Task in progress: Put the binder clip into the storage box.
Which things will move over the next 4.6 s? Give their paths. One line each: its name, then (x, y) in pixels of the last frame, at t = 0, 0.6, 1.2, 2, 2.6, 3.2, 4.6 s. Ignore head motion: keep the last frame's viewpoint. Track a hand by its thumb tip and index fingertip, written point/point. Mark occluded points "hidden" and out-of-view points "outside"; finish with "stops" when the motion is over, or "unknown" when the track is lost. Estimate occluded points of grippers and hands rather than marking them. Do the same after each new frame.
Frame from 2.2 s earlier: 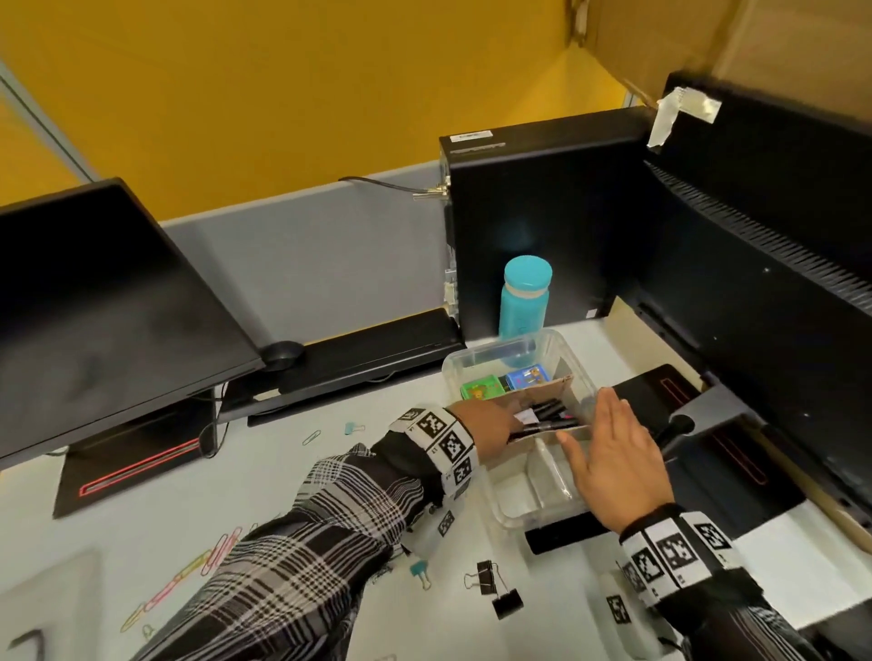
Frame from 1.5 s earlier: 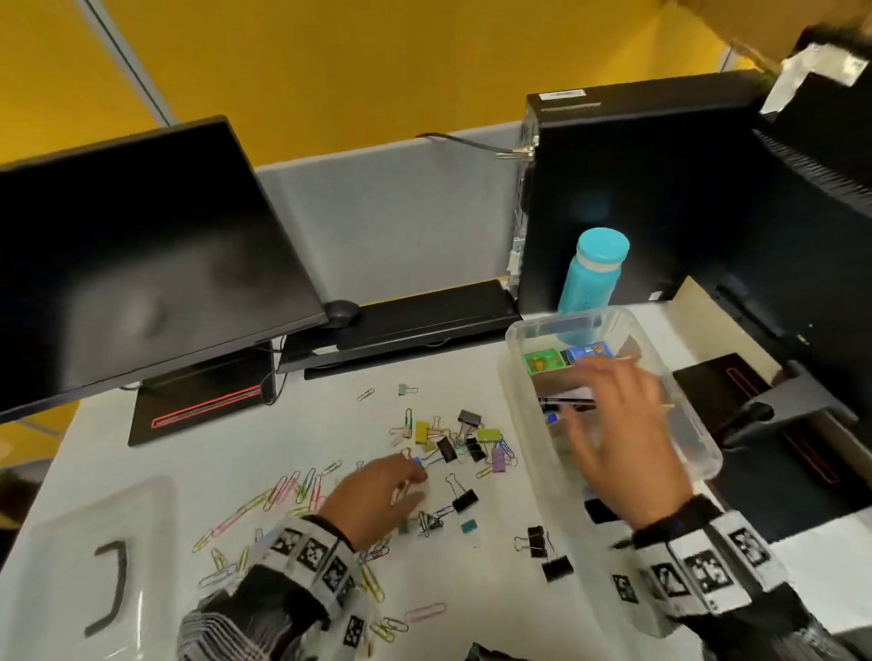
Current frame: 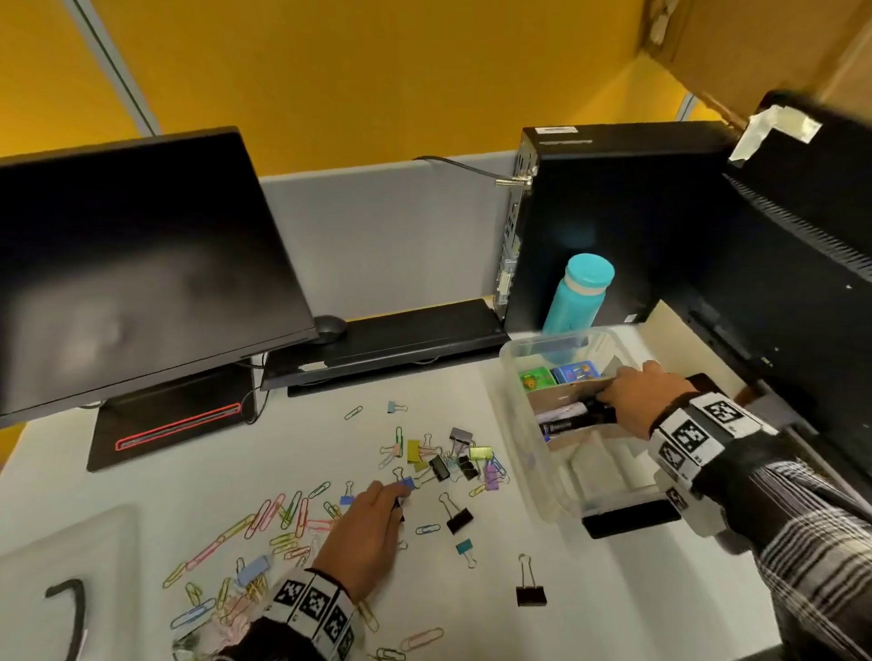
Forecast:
large black binder clip: (531, 594) (531, 594) (531, 594) (531, 594) (531, 594) (528, 573) (444, 478)
small black binder clip: hidden (392, 508) (384, 511) (383, 507) (381, 512) (414, 468) (378, 435)
left hand: (399, 500)/(412, 479) (388, 510)/(404, 494) (383, 513)/(398, 494) (383, 505)/(396, 486) (393, 509)/(393, 511) (406, 456)/(414, 467) (364, 431)/(384, 438)
right hand: (600, 407)/(602, 399) (597, 413)/(582, 409) (589, 414)/(568, 426) (596, 413)/(599, 413) (491, 490)/(488, 496) (525, 588)/(537, 577) (391, 477)/(400, 493)

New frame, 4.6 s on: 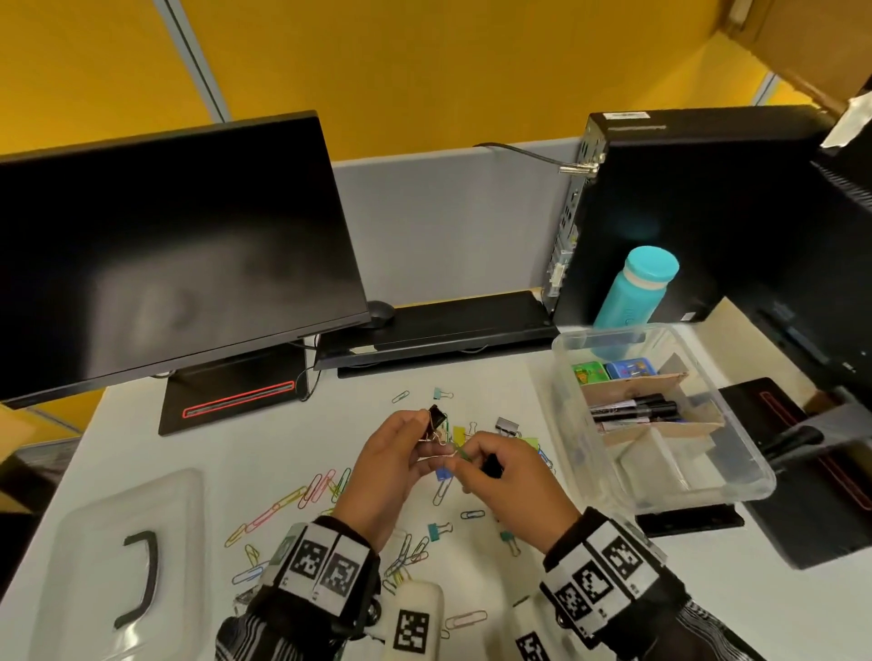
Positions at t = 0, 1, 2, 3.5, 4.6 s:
small black binder clip: (436, 417) (426, 405) (444, 414) (400, 480) hidden
teal binder clip: (507, 536) (507, 536) (507, 536) hidden (525, 513)
left hand: (423, 412)/(441, 420) (412, 400)/(425, 408) (428, 411)/(439, 416) (397, 468)/(417, 466) (459, 521)/(452, 515)
right hand: (448, 459)/(457, 474) (442, 447)/(440, 450) (471, 430)/(460, 437) (488, 539)/(499, 549) (522, 515)/(534, 501)

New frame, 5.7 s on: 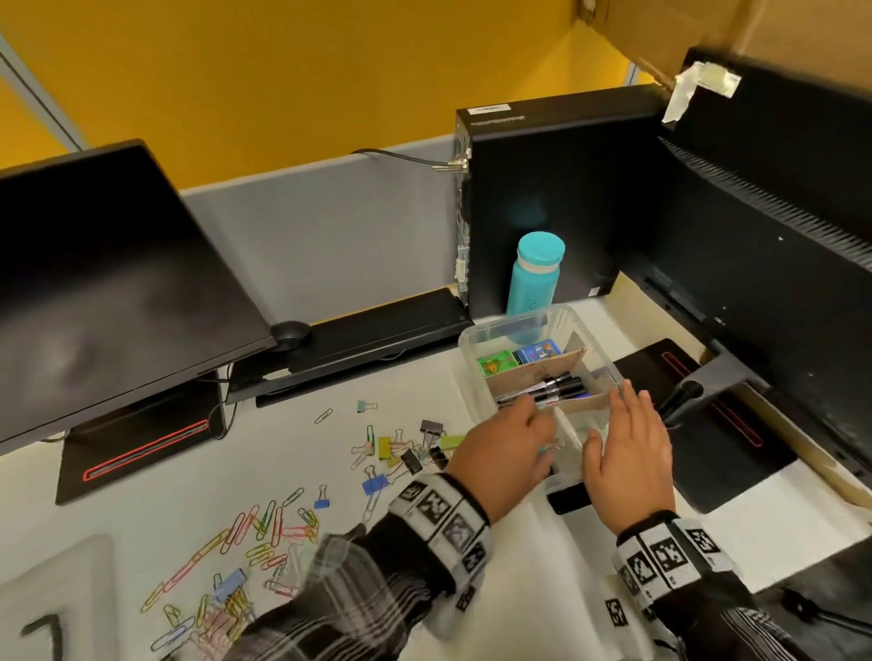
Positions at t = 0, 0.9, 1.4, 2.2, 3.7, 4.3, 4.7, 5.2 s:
blue binder clip: (375, 484) (377, 483) (341, 484) hidden hidden hidden hidden hidden
dark gray binder clip: (411, 461) (411, 461) (411, 461) (415, 479) hidden hidden hidden hidden
left hand: (549, 449)/(546, 426) (368, 474)/(367, 452) (340, 481)/(331, 487) (355, 454)/(360, 442) (360, 506)/(374, 501) (555, 453)/(552, 428) (428, 474)/(444, 447) (405, 466)/(431, 425)
right hand: (595, 431)/(615, 394) (433, 521)/(420, 502) (436, 533)/(437, 510) (422, 484)/(412, 475) (563, 419)/(554, 408) (594, 439)/(609, 406) (513, 474)/(505, 439) (439, 577)/(436, 485)

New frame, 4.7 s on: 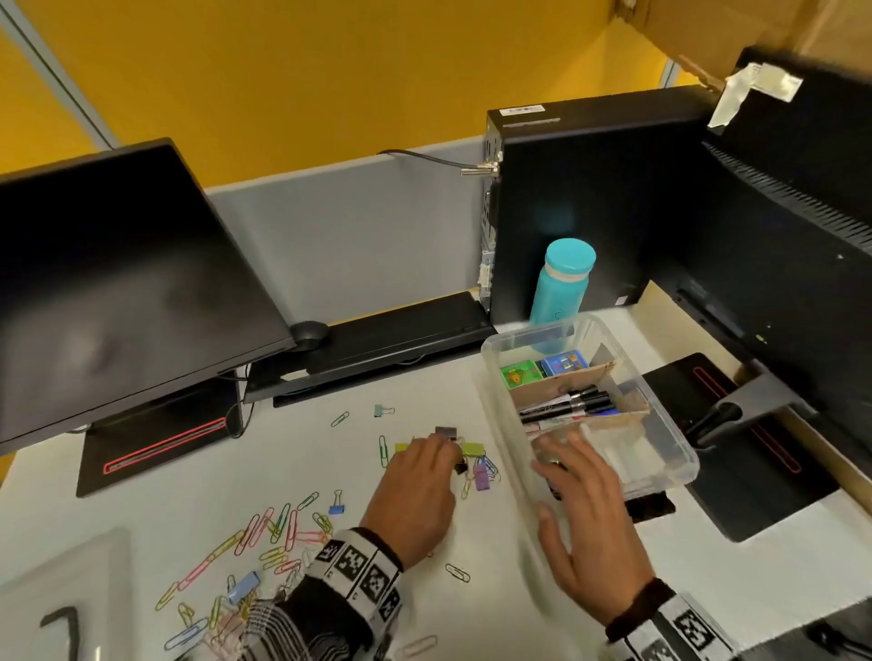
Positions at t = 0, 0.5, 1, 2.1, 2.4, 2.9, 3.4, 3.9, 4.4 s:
black binder clip: (461, 466) (447, 471) (395, 527) (363, 511) (370, 513) (301, 508) (309, 486) (315, 466) (345, 516)
yellow binder clip: (401, 447) (401, 447) (401, 447) (401, 447) (401, 447) (401, 447) (375, 459) (346, 473) (375, 499)
lime green binder clip: (473, 448) (473, 448) (473, 448) (418, 525) (439, 526) (453, 497) (471, 490) (492, 482) hidden
purple binder clip: (481, 477) hidden hidden hidden hidden (451, 522) hidden hidden hidden
gray binder clip: (446, 432) hidden hidden (374, 512) hidden hidden hidden hidden hidden
left hand: (447, 488)/(464, 460) (421, 475)/(450, 433) (397, 557)/(394, 519) (351, 481)/(351, 498) (384, 500)/(355, 485) (317, 477)/(327, 485) (362, 459)/(338, 464) (347, 448)/(344, 465) (381, 508)/(371, 512)
right hand: (540, 496)/(531, 458) (454, 592)/(453, 496) (450, 545)/(444, 535) (438, 523)/(398, 496) (429, 536)/(430, 515) (430, 482)/(430, 495) (365, 514)/(385, 487) (446, 456)/(451, 456) (555, 441)/(549, 438)

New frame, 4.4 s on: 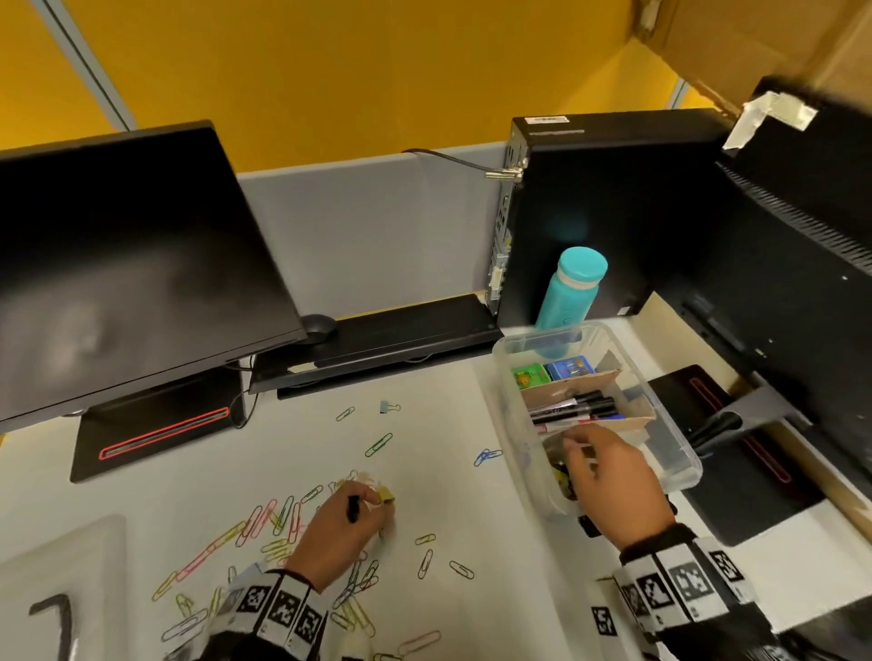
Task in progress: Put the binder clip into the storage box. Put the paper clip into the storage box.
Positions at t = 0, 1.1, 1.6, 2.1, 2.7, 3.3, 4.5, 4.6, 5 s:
small light teal binder clip: (386, 406) (386, 406) (386, 406) (386, 406) (386, 406) (386, 406) (418, 432) (413, 453) hidden
small pale yellow binder clip: hidden (344, 486) (344, 486) (344, 486) (345, 487) (395, 427) (428, 452) (423, 469) hidden
left hand: (390, 502)/(380, 506) (537, 458)/(543, 435) (348, 534)/(360, 520) (327, 534)/(339, 520) (301, 498)/(317, 495) (328, 494)/(345, 476) (223, 506)/(222, 533) (216, 523)/(216, 553) (160, 608)/(189, 614)
right hand: (566, 441)/(559, 439) (636, 462)/(645, 424) (426, 525)/(410, 507) (381, 506)/(361, 481) (363, 472)/(351, 467) (392, 422)/(380, 421) (412, 419)/(408, 431) (403, 437)/(401, 454) (303, 612)/(286, 630)

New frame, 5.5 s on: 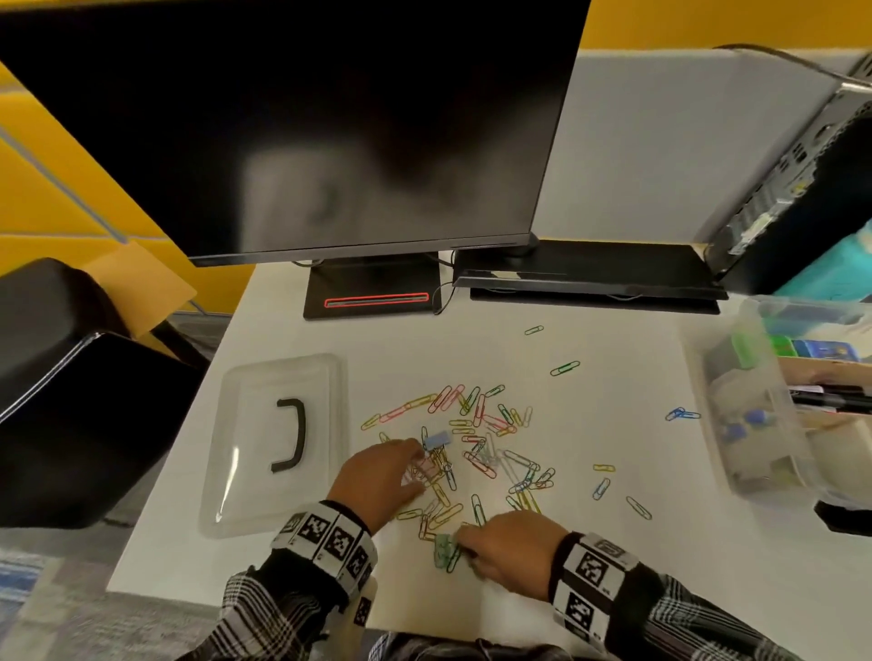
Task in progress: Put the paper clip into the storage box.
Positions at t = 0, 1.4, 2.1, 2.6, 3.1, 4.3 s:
mint green binder clip: (444, 551) (545, 434) (736, 411) hidden hidden hidden
left hand: (429, 476)/(428, 449) (448, 420)/(436, 433) (520, 417)/(513, 433) (593, 441)/(586, 456) (865, 443)/(844, 434) (405, 471)/(416, 445)
right hand: (472, 554)/(467, 538) (556, 433)/(528, 432) (745, 384)/(729, 412) (838, 429)/(796, 434) outside (539, 612)/(517, 586)

